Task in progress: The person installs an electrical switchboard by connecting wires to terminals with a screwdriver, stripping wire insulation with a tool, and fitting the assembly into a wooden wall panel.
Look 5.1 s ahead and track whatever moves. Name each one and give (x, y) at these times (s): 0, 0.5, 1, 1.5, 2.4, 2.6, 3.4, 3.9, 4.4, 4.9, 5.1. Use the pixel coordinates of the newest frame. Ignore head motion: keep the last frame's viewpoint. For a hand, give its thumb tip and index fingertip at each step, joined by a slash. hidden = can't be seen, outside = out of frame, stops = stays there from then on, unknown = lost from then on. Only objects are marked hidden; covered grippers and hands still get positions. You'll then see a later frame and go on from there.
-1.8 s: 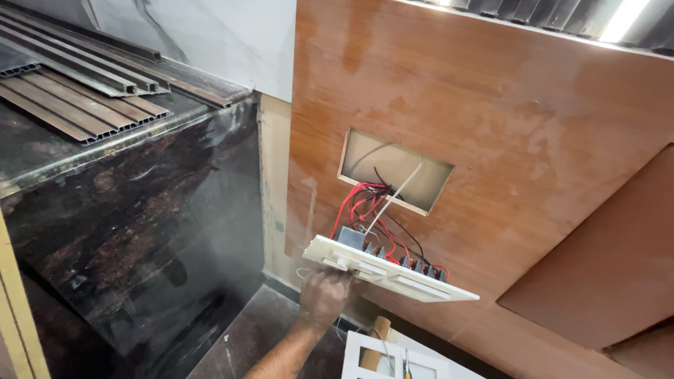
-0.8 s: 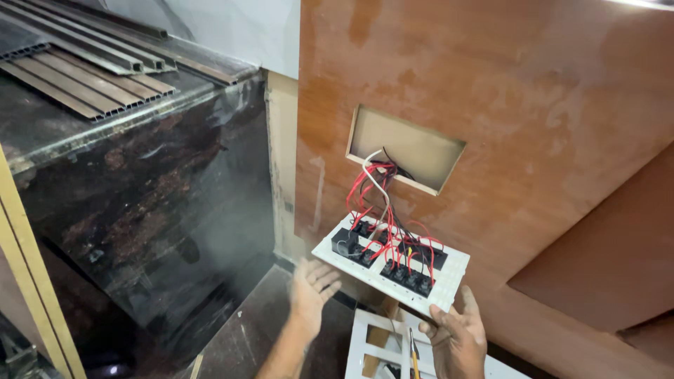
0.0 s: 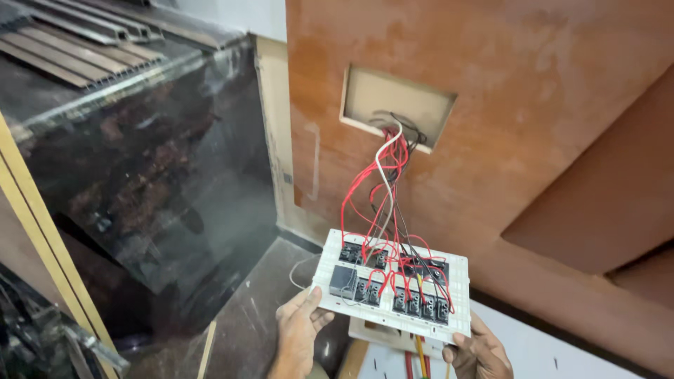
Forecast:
white switchboard with black modules: (392, 285) (398, 299) (389, 289) (379, 282) (392, 280) (391, 283) (382, 280) (388, 281) (389, 282) (387, 279) (387, 277)
left hand: (315, 290)/(326, 284) (334, 301)/(346, 293) (380, 316)/(387, 304) (378, 311)/(381, 294) (382, 306)/(388, 288) (383, 307)/(392, 290) (380, 309)/(386, 298) stops
right hand: (460, 337)/(452, 303) (460, 354)/(450, 324) (452, 321)/(438, 306) (435, 303)/(418, 298) (450, 300)/(431, 285) (448, 304)/(430, 289) (440, 303)/(428, 303) (452, 298)/(430, 287) (452, 301)/(429, 291) stops

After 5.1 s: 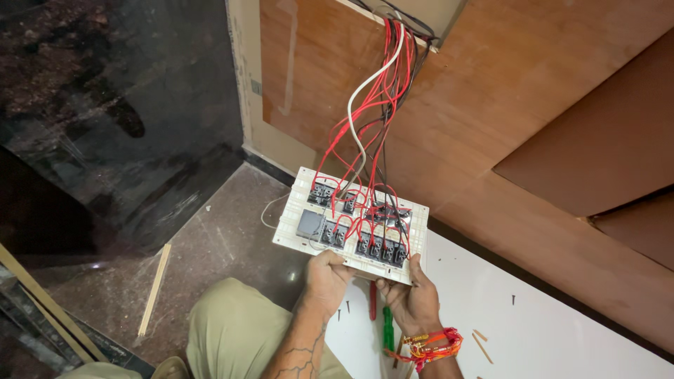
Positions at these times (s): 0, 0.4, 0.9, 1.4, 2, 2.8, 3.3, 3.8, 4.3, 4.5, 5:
white switchboard with black modules: (353, 224) (359, 229) (349, 224) (353, 224) (351, 225) (340, 212) (333, 204) (319, 198) (323, 199) (323, 198) (327, 204)
green-handled screwdriver: (388, 314) (388, 314) (388, 314) (388, 314) (388, 314) (388, 314) (388, 314) (390, 280) (394, 267) (397, 276) (398, 295)
white switchboard cover frame: hidden hidden hidden hidden hidden (391, 249) (391, 249) (391, 249) (380, 246) (382, 246) (375, 250)
left hand: (339, 256)/(348, 243) (345, 257)/(358, 237) (338, 256)/(346, 242) (337, 256)/(346, 238) (337, 257)/(344, 242) (336, 246)/(339, 231) (334, 242)/(338, 229) (317, 235)/(319, 220) (315, 231)/(314, 214) (311, 231)/(308, 211) (316, 232)/(315, 216)
right hand: (418, 254)/(396, 246) (425, 255)/(399, 249) (415, 251)/(395, 235) (423, 253)/(397, 233) (438, 253)/(403, 243) (373, 297)/(373, 296) (391, 286)/(394, 289) (390, 292)/(399, 281) (361, 283)/(373, 250) (360, 284)/(369, 257) (366, 291)/(377, 271)

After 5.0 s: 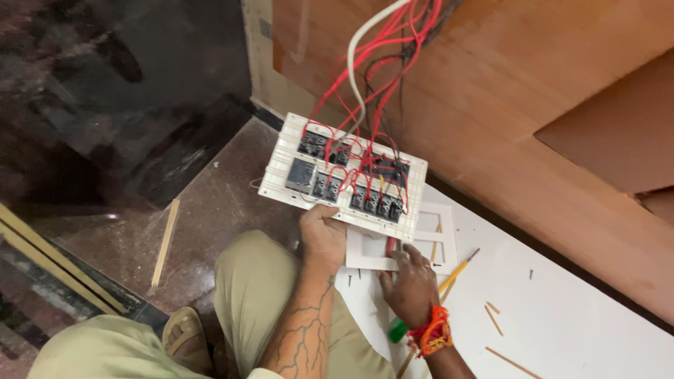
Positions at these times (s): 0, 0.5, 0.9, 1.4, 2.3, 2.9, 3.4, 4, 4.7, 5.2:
white switchboard with black modules: (345, 178) (340, 179) (331, 176) (359, 199) (214, 164) (112, 138) (116, 166) (345, 216) (485, 237) (353, 185)
white switchboard cover frame: (401, 236) (385, 244) stops
small yellow tester screwdriver: hidden hidden hidden hidden (511, 235) (511, 235) (542, 174) (384, 275) (405, 260) (422, 247)
left hand: (332, 209)/(331, 191) (328, 212)/(332, 193) (311, 209)/(314, 190) (347, 243)/(342, 243) (239, 205)/(233, 196) (96, 206)/(99, 177) (121, 231)/(101, 182) (345, 256)/(343, 256) (393, 244)/(395, 236) (351, 223)/(353, 217)
right hand: (382, 273)/(395, 252) (385, 301)/(395, 281) (409, 307)/(417, 305) (423, 252)/(411, 265) (290, 172)/(263, 171) (140, 157)/(118, 174) (388, 215)/(380, 217) (402, 261)/(396, 265) (475, 279)/(470, 284) (433, 240)/(425, 248)

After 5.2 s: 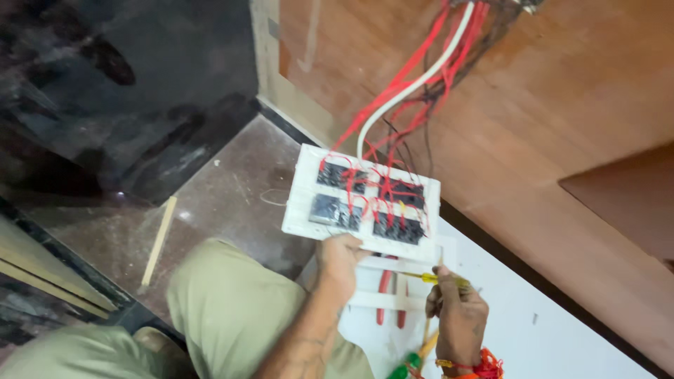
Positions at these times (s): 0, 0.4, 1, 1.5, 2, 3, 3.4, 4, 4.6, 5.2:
small yellow tester screwdriver: (432, 278) (444, 239) (420, 210) (404, 206) (392, 215) (425, 227) (414, 213) (411, 216) (414, 211) (419, 217)
right hand: (444, 271)/(434, 278) (452, 235)/(445, 228) (416, 211)/(449, 197) (402, 205)/(421, 201) (391, 215)/(411, 210) (421, 224)/(449, 213) (411, 215)/(432, 193) (408, 212)/(421, 206) (411, 204)/(430, 198) (410, 212)/(434, 202)

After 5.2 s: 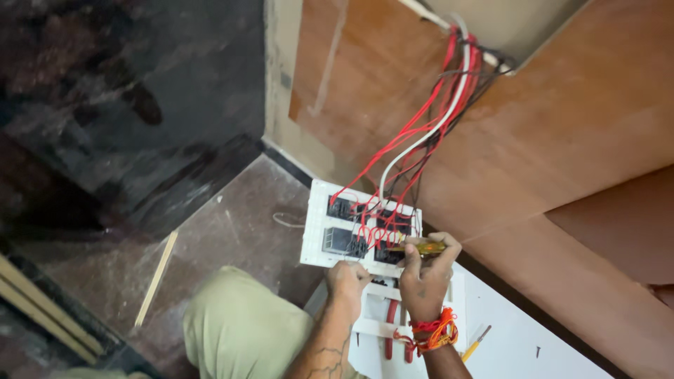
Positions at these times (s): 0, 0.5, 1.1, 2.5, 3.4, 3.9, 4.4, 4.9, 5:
white switchboard with black modules: (361, 230) (360, 235) (361, 235) (368, 236) (385, 257) (385, 251) stops
small yellow tester screwdriver: (420, 248) (420, 251) (412, 247) hidden (441, 307) (419, 323) (414, 354) (408, 340) (408, 340)
bundle of red and black wires: (437, 121) (437, 121) (437, 121) (442, 116) (469, 155) (459, 174) (452, 182) (449, 175) (446, 171)
left hand: (367, 272)/(365, 277) (364, 271)/(363, 265) (358, 269)/(357, 261) (360, 265)/(366, 264) (372, 284)/(380, 289) (399, 281)/(397, 278) (422, 297)/(439, 278) (417, 288)/(429, 279) (416, 291)/(430, 282)
right hand: (412, 244)/(433, 235) (411, 248)/(430, 239) (402, 244)/(416, 232) (483, 81)/(483, 79) (466, 264)/(451, 287) (452, 287)/(432, 280) (446, 292)/(433, 291) (414, 327)/(421, 304) (407, 332)/(413, 306)

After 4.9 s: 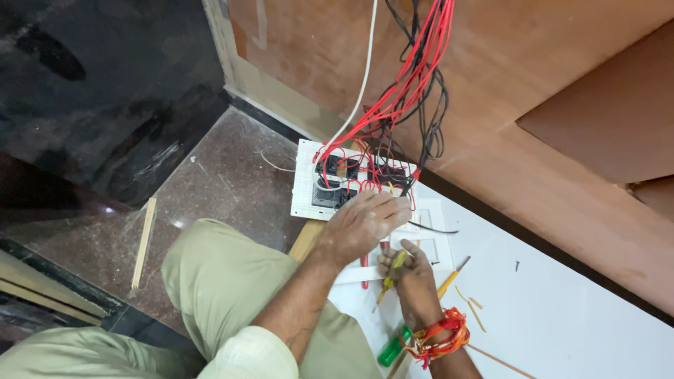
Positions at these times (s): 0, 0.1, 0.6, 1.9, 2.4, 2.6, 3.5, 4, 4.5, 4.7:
small yellow tester screwdriver: (390, 278) (388, 277) (366, 275) (345, 285) stops
red-handled pliers: (374, 256) (374, 256) (374, 256) (362, 237) (381, 271) (393, 279) (394, 233) (404, 228) (410, 221) (405, 214)
bundle of red and black wires: (421, 100) (418, 95) (409, 90) (412, 95) (412, 93) (410, 94) (405, 103) (403, 100) stops
left hand: (391, 223)/(404, 212) (391, 226)/(405, 215) (384, 219)/(387, 205) (373, 210)/(371, 208) (381, 214)/(369, 212) (382, 210)/(373, 203) (374, 208)/(367, 209) (370, 210)/(366, 211) (380, 205)/(373, 211) (380, 204)/(373, 212)
right hand: (396, 266)/(403, 244) (389, 271)/(395, 245) (364, 286)/(363, 264) (359, 258)/(371, 248) (386, 273)/(385, 287) (394, 305)/(382, 304) (378, 249)/(373, 253) (381, 247)/(378, 251) (383, 246)/(382, 244) (383, 247)/(378, 249)

